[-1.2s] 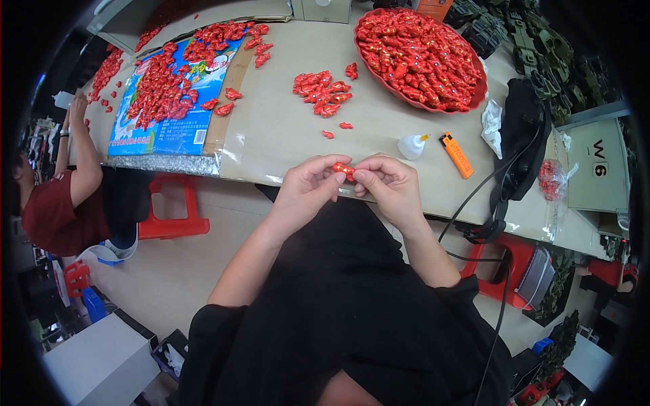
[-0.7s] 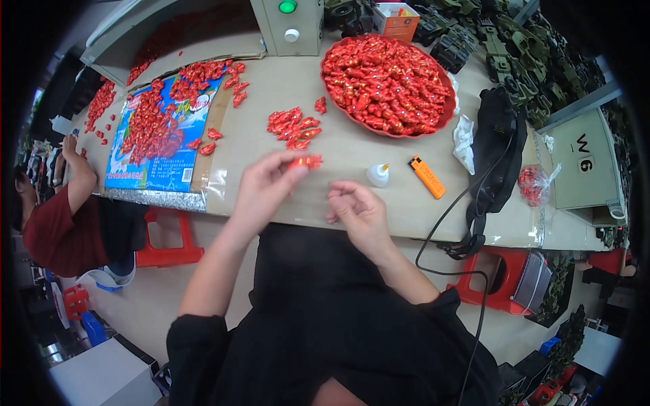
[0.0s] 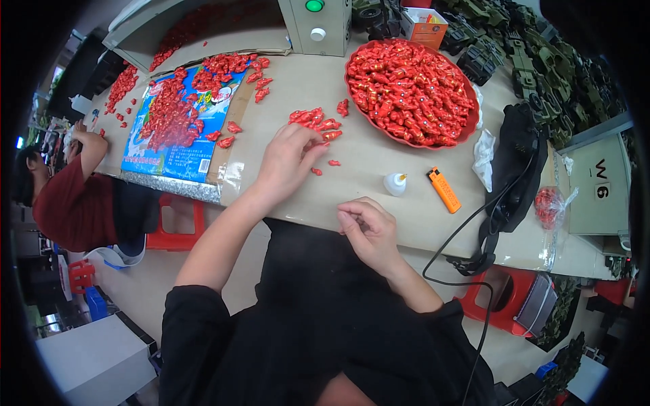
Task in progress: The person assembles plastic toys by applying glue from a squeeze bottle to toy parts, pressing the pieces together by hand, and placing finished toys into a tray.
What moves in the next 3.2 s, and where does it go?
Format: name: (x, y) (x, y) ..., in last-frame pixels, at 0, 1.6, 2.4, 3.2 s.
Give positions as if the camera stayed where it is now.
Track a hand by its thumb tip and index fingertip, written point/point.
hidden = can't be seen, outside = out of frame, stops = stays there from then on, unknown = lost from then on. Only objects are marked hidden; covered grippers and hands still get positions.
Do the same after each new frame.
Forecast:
white glue squeeze bottle: (395, 184) (348, 186) (383, 187) (374, 198)
left hand: (320, 151)/(321, 141) (333, 203)/(339, 190) (329, 194)/(325, 178) (330, 195)/(323, 183)
right hand: (344, 217)/(342, 210) (365, 180)/(347, 165) (387, 186)/(391, 172) (368, 201)/(380, 188)

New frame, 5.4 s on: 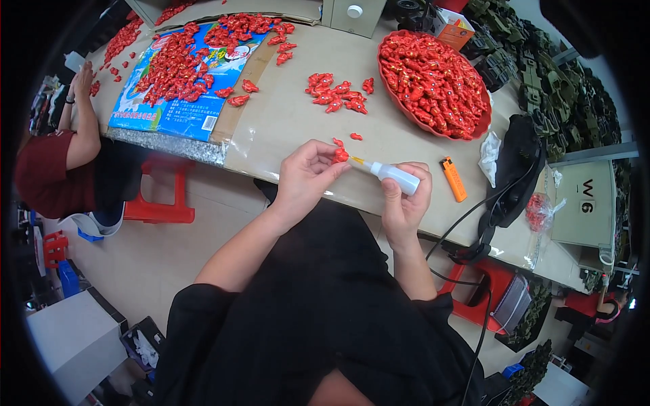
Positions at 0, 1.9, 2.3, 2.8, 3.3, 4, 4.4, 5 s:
white glue squeeze bottle: (396, 178) (393, 172) (393, 174) (393, 176) (396, 177) (392, 177) (429, 162) (425, 165)
left hand: (345, 168)/(339, 154) (327, 145)/(348, 154) (327, 145)/(348, 155) (328, 146)/(348, 155) (330, 149)/(347, 151) (331, 152)/(346, 152) (328, 150)/(341, 147) (323, 156)/(336, 150)
right hand: (387, 180)/(401, 170) (382, 175)/(396, 162) (382, 177)/(397, 165) (381, 178)/(396, 166) (385, 178)/(398, 168) (378, 178)/(396, 167) (422, 163)/(440, 154) (372, 154)/(376, 143)

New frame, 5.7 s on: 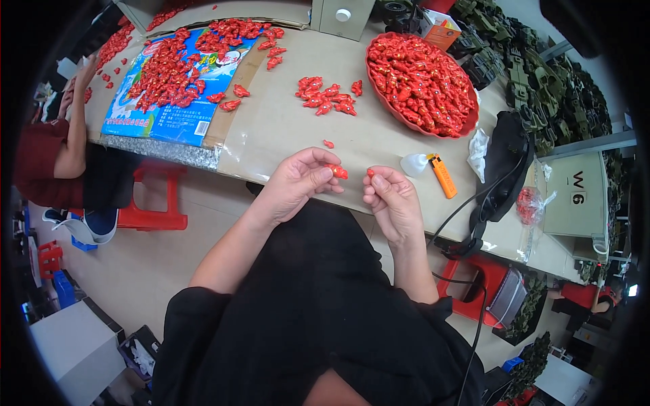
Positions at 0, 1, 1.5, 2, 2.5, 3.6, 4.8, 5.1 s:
red and gold plastic toy: (337, 172) (348, 181) (348, 181) (348, 182) (347, 180) (348, 181) (351, 173) (352, 174)
small red plastic toy part: (370, 174) (358, 184) (357, 183) (355, 184) (355, 184) (356, 185) (357, 179) (357, 179)
left hand: (331, 170)/(338, 163) (342, 178)/(349, 173) (343, 180)/(348, 175) (342, 180)/(347, 173) (343, 181)/(352, 173) (345, 185)/(355, 177) (350, 178)/(360, 171) (351, 178)/(361, 171)
right hand: (380, 176)/(373, 172) (363, 188)/(365, 187) (362, 187)/(364, 188) (359, 186)/(359, 186) (360, 186)/(360, 184) (361, 187)/(360, 184) (363, 179)/(363, 177) (363, 179)/(363, 177)

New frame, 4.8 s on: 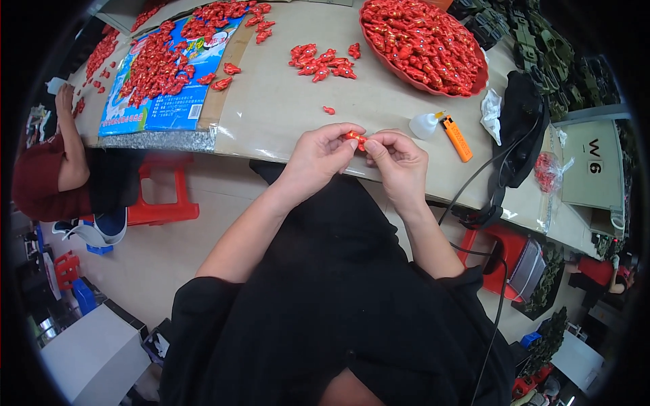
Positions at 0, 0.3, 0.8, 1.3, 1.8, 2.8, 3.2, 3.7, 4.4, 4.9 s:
left hand: (355, 145)/(366, 137) (356, 144)/(366, 136) (356, 143)/(366, 136) (359, 140)/(367, 139) (358, 144)/(365, 141) (356, 147)/(366, 137) (355, 147)/(366, 137) (352, 145)/(360, 120) (351, 143)/(361, 127) (353, 142)/(364, 140)

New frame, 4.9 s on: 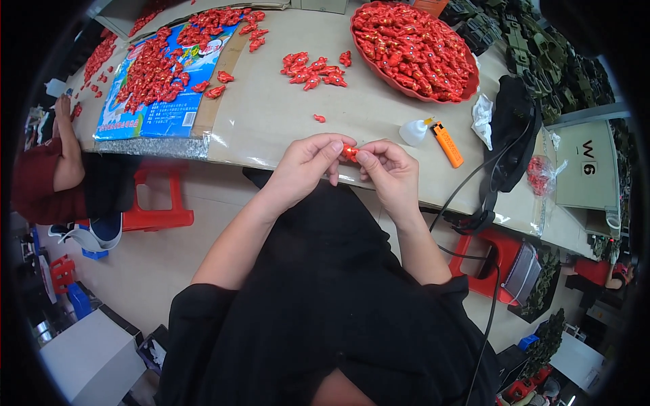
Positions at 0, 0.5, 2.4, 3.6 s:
white glue squeeze bottle: (413, 132) (413, 132) (413, 132) (398, 127)
red and gold plastic toy: (312, 82) (312, 82) (315, 79) (309, 119)
left hand: (343, 149)/(354, 147) (349, 150)/(358, 149) (311, 88)/(313, 82) (318, 131)/(311, 116)
right hand: (361, 155)/(360, 153) (365, 148)/(359, 147) (366, 163)/(362, 158) (399, 132)/(402, 116)

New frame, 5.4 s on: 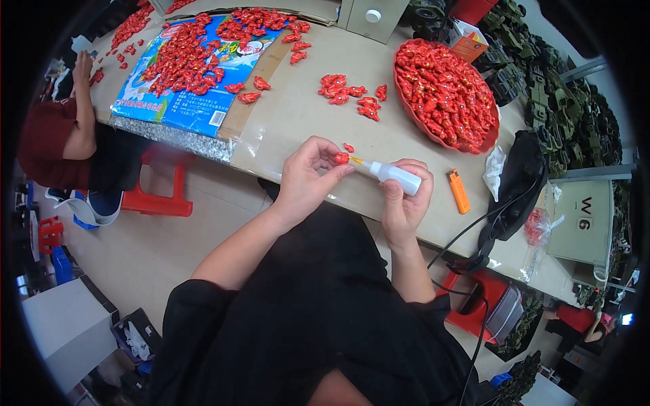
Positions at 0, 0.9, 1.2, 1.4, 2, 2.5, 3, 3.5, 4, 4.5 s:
white glue squeeze bottle: (398, 178) (399, 177) (400, 177) (400, 177) (410, 165) (400, 168) (398, 167) (398, 168) (397, 173) (401, 175)
right hand: (390, 181)/(401, 170) (389, 181)/(404, 169) (391, 180)/(405, 169) (392, 181)/(404, 170) (418, 164)/(414, 153) (397, 168)/(405, 160) (390, 168)/(400, 160) (388, 169)/(400, 161) (387, 174)/(400, 165) (393, 175)/(405, 166)

